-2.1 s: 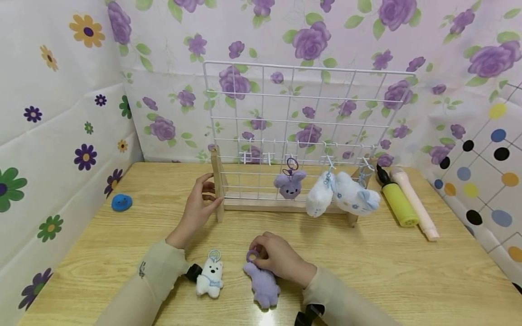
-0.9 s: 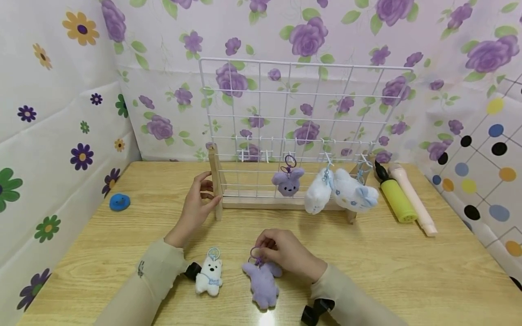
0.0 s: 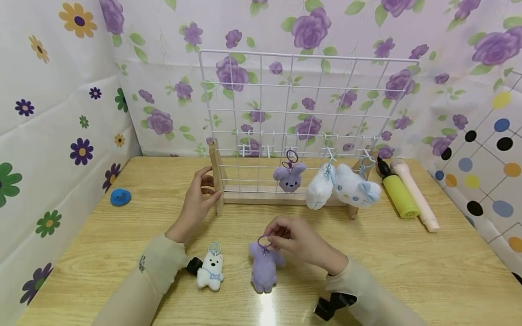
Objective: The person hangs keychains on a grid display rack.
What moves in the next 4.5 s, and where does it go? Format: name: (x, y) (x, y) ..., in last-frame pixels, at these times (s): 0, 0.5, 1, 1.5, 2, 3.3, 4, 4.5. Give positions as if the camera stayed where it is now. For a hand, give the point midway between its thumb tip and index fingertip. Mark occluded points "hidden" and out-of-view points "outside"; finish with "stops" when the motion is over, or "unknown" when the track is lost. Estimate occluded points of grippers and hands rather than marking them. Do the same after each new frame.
purple plush animal keychain: (264, 266) (265, 251) (268, 237) (269, 218) (270, 198) (265, 182) stops
right hand: (264, 237) (266, 227) (268, 211) (271, 191) (272, 170) (267, 157) (268, 156) (268, 148)

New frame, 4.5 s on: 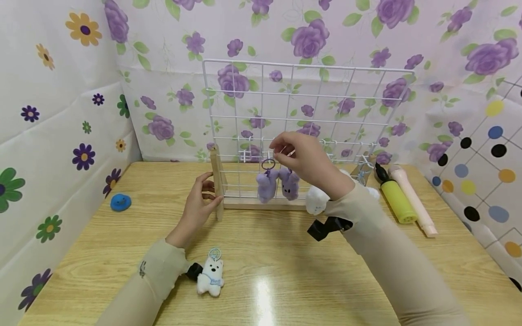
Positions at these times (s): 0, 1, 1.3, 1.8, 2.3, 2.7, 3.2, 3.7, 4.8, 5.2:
right hand: (269, 153) (251, 187) (244, 201) (232, 221) (222, 236) (217, 241) (215, 248) (214, 251) (215, 248) (215, 246)

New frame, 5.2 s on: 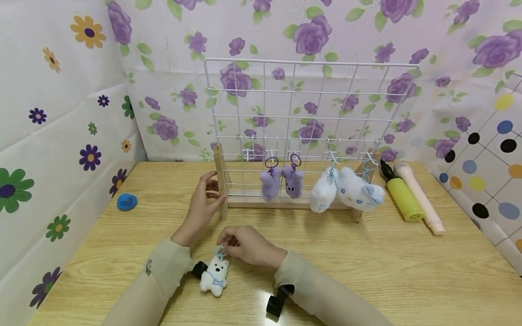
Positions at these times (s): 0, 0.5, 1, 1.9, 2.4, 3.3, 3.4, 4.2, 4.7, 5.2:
small white plush dog keychain: (215, 274) (215, 276) (224, 266) (239, 234) (243, 216) (250, 185) stops
right hand: (219, 245) (221, 243) (226, 235) (233, 210) (238, 190) (247, 160) stops

